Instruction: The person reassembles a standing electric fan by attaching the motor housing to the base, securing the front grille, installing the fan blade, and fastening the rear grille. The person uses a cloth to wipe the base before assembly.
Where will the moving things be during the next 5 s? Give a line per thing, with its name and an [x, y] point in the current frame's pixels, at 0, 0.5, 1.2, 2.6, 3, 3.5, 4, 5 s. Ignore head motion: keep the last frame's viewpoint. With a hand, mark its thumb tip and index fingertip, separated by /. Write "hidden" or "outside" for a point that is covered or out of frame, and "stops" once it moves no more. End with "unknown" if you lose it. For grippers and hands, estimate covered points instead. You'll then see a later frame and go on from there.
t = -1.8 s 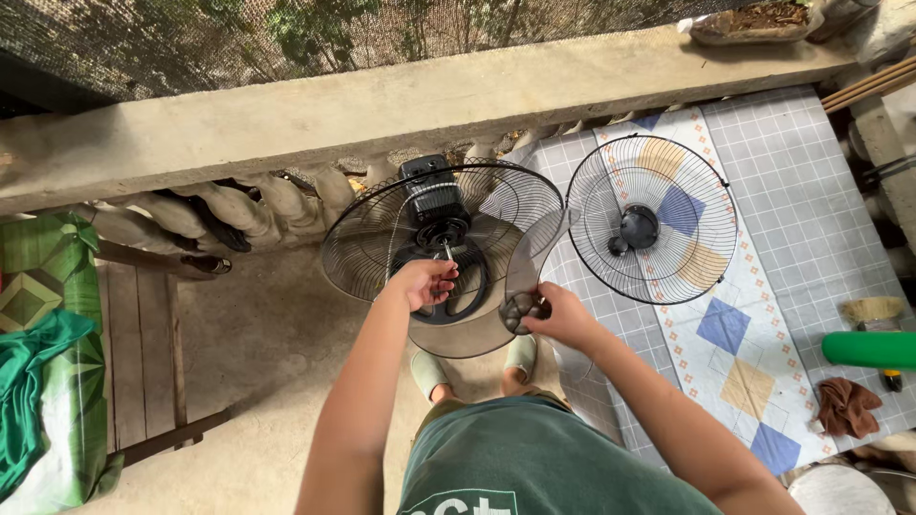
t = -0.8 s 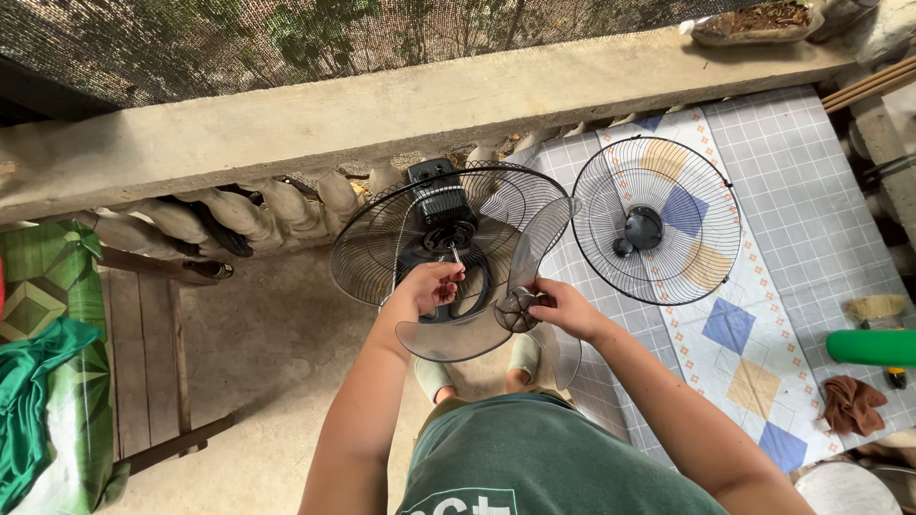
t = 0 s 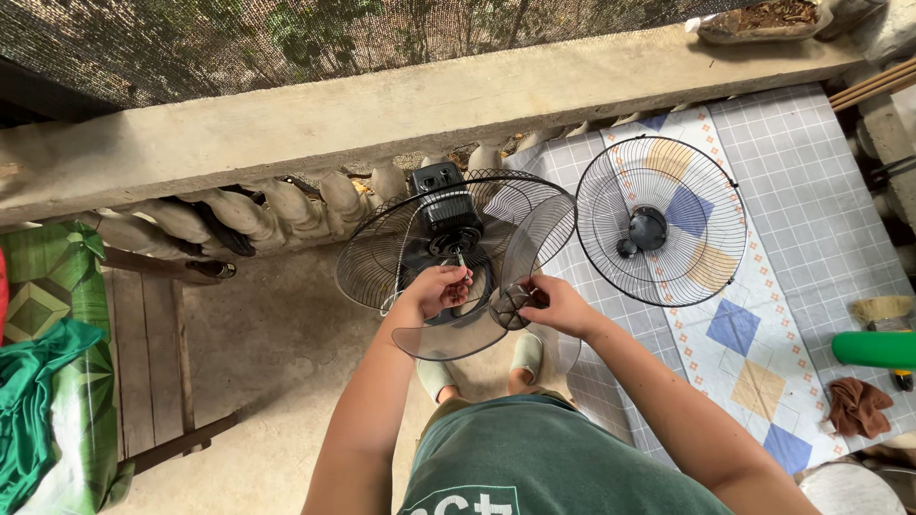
translucent gray fan blade: [511, 305] [489, 291] [472, 271] [458, 270] [457, 265] [474, 322] [472, 291] [466, 267]
left hand: [463, 268]/[468, 275] [410, 276]/[408, 275] [350, 239]/[355, 209] [342, 245]/[361, 208] stops
right hand: [523, 313]/[517, 289] [491, 308]/[492, 281] [471, 287]/[476, 263] [458, 287]/[461, 262] [460, 282]/[467, 258] [473, 330]/[474, 306] [475, 307]/[477, 280] [468, 281]/[471, 256]

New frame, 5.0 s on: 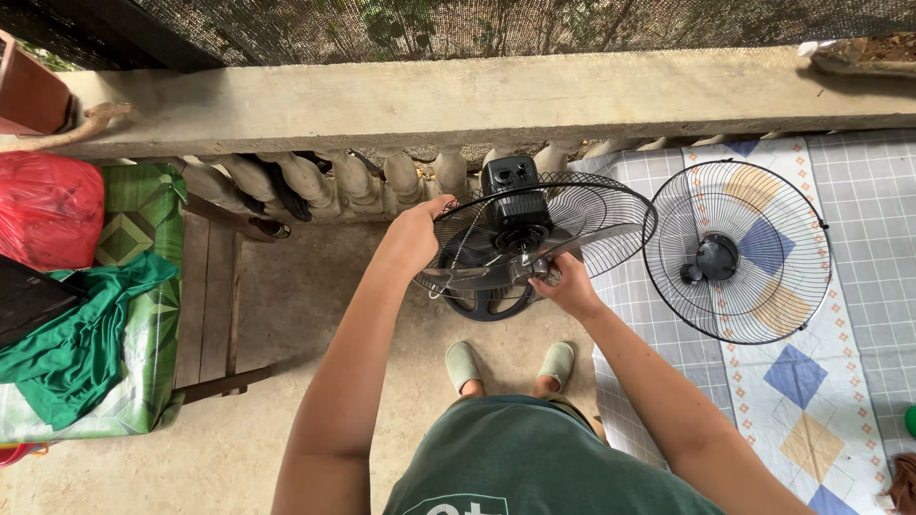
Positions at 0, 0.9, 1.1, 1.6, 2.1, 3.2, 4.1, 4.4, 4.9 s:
translucent gray fan blade: [531, 266] [546, 312] [546, 310] [547, 299] [538, 294] [533, 279] [526, 264] [529, 258] [537, 253]
left hand: [428, 228]/[452, 195] [487, 252]/[484, 243] [526, 265]/[524, 273] [530, 267]/[533, 275] [496, 241]/[493, 234] [441, 222]/[466, 189] [449, 219]/[471, 193] [453, 222]/[473, 189] [631, 291]/[654, 281]
right hand: [531, 280]/[539, 256] [555, 331]/[557, 303] [554, 326]/[554, 300] [551, 316]/[558, 289] [551, 310]/[544, 286] [536, 297]/[537, 280] [537, 281]/[537, 255] [539, 274]/[544, 242] [675, 288]/[673, 279]

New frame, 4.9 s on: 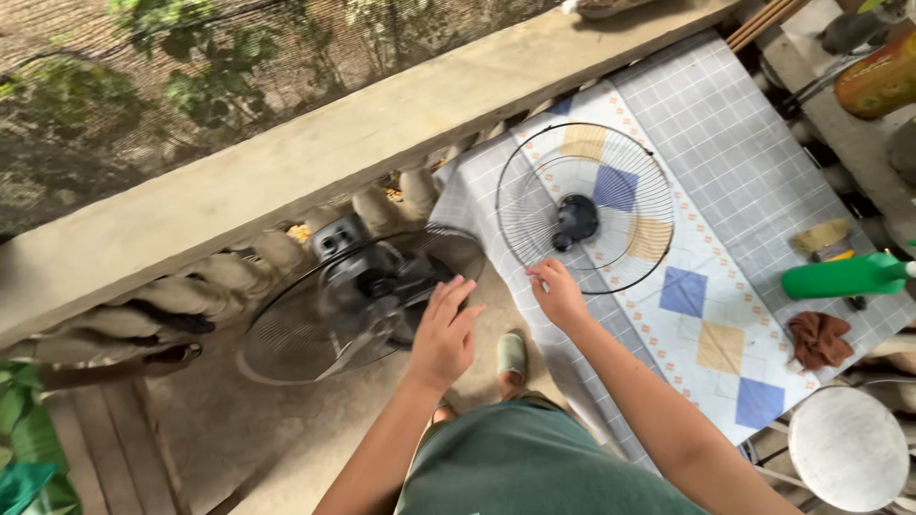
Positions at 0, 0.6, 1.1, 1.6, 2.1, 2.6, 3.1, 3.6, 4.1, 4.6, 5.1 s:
small black blade nut: [561, 242] [546, 245] [494, 289] [399, 336] [398, 330] [387, 328] [379, 330] [387, 327] stops
left hand: [466, 322]/[479, 307] [495, 316]/[502, 306] [428, 348]/[433, 343] [372, 320]/[413, 327] [371, 318]/[417, 324] [369, 311]/[407, 314] [362, 315]/[403, 315] [366, 317]/[406, 315] [367, 317]/[409, 322] [368, 316]/[408, 322] [375, 314]/[398, 328]
right hand: [531, 281]/[526, 273] [554, 254]/[542, 244] [502, 296]/[501, 278] [418, 332]/[414, 337] [415, 331]/[414, 332] [394, 370]/[384, 359] [399, 382]/[378, 351] [403, 377]/[383, 350] [401, 375]/[385, 353] [405, 364]/[399, 359] [395, 319]/[395, 342]

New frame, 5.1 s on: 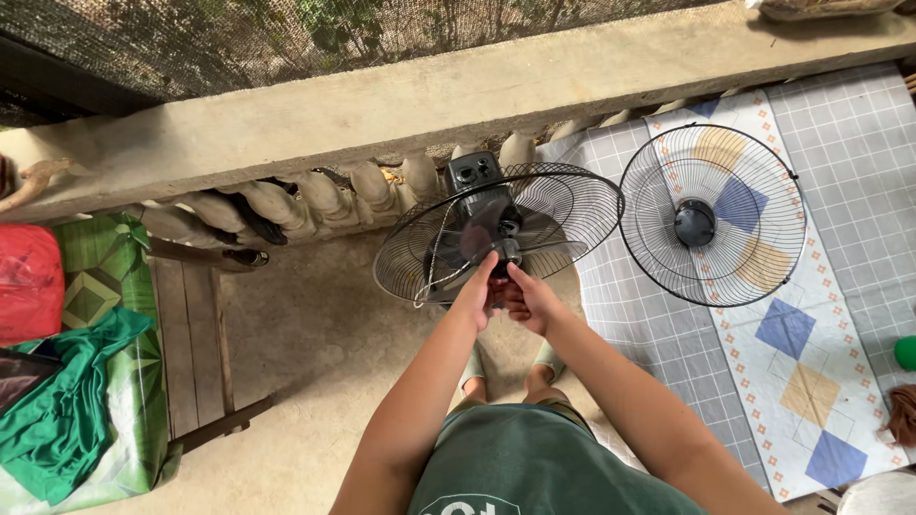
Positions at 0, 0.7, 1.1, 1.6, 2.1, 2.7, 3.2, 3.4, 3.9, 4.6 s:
black wire front grille: [711, 216] [711, 216] [711, 216] [711, 216] [710, 198] [725, 301] [587, 437] [574, 431] [582, 382] [502, 496]
round black grille center cap: [694, 223] [694, 223] [694, 223] [697, 213] [727, 228] [730, 364] [631, 496] [633, 479] [811, 439] outside
left hand: [490, 256]/[504, 277] [552, 284]/[574, 287] [674, 322]/[680, 303] [613, 267]/[596, 263] [637, 260]/[625, 235] [585, 270]/[582, 256] [469, 416]/[457, 383] [447, 421]/[437, 391] [435, 434]/[431, 400] outside
right hand: [511, 264]/[507, 285] [547, 294]/[550, 273] [679, 297]/[637, 279] [678, 253]/[688, 226] [736, 243]/[734, 234] [728, 318]/[707, 315] [586, 441]/[572, 437] [589, 424]/[574, 420] [801, 378]/[776, 369] [664, 508]/[672, 506]

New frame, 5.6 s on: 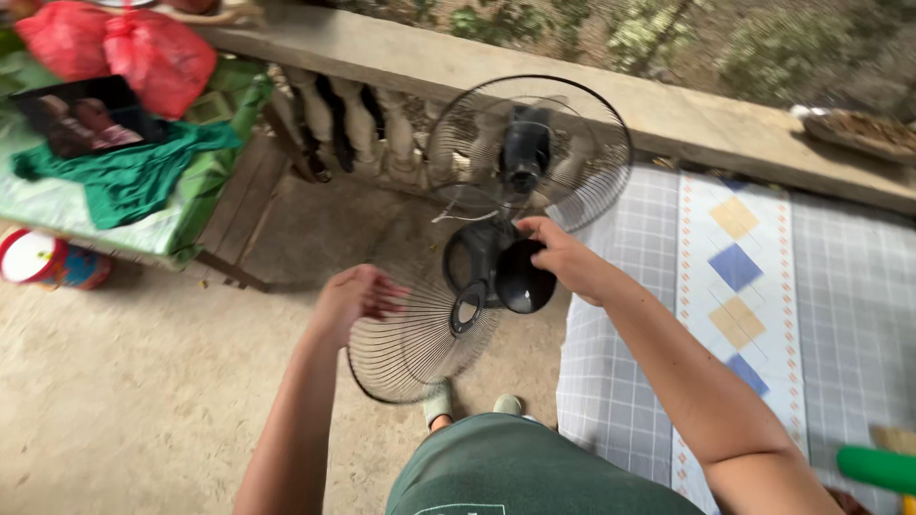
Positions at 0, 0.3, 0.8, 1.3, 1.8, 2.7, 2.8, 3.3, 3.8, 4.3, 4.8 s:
black wire front grille: [437, 298] [470, 281] [483, 269] [488, 266] [487, 272] [487, 251] [487, 251] [503, 254] [519, 247] [503, 244] [492, 255]
round black grille center cap: [525, 276] [540, 275] [563, 302] [569, 288] [538, 282] [562, 274] [560, 274] [548, 273] [566, 260] [551, 258] [535, 271]
left hand: [371, 266]/[389, 282] [359, 267]/[375, 282] [385, 262]/[404, 277] [394, 257]/[413, 275] [394, 257]/[416, 273] [406, 265]/[436, 276] [407, 264]/[436, 279] [437, 263]/[460, 280] [466, 263]/[486, 281] [430, 262]/[451, 280] [430, 273]/[452, 287]
right hand: [529, 254]/[516, 224] [563, 265]/[553, 248] [581, 269]/[556, 268] [607, 263]/[554, 260] [540, 307]/[538, 259] [550, 310]/[580, 248] [549, 310]/[576, 247] [539, 309]/[550, 253] [547, 298]/[565, 247] [537, 295]/[555, 245] [531, 300]/[541, 242]

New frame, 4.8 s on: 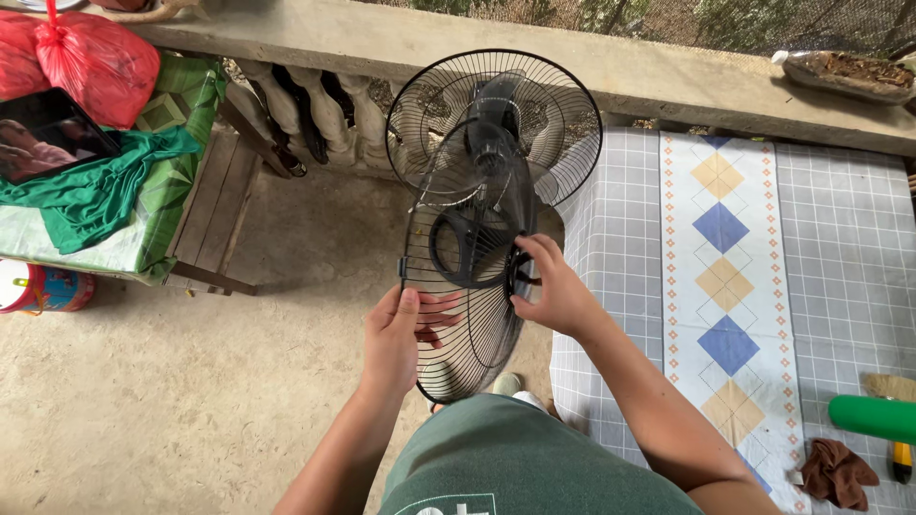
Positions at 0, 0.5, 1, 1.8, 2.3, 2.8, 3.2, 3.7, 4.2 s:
black wire front grille: [469, 262] [461, 254] [472, 254] [537, 262] [558, 278] [569, 308] [540, 318] [462, 321] [470, 280]
round black grille center cap: [518, 270] [553, 266] [544, 263] [541, 264] [560, 275] [575, 306] [547, 323] [473, 362] [467, 321]
left hand: [407, 288]/[431, 300] [364, 289]/[389, 302] [401, 297]/[422, 311] [589, 343]/[571, 334] [576, 313]/[586, 256] [593, 336]/[593, 280] [520, 363]/[526, 346] [359, 316]/[365, 310] [337, 263]/[353, 277]
right hand: [516, 301]/[521, 239] [551, 303]/[563, 239] [538, 297]/[550, 246] [574, 286]/[543, 273] [619, 294]/[560, 277] [630, 320]/[570, 302] [589, 315]/[550, 309] [584, 257]/[580, 282] [610, 252]/[603, 246]

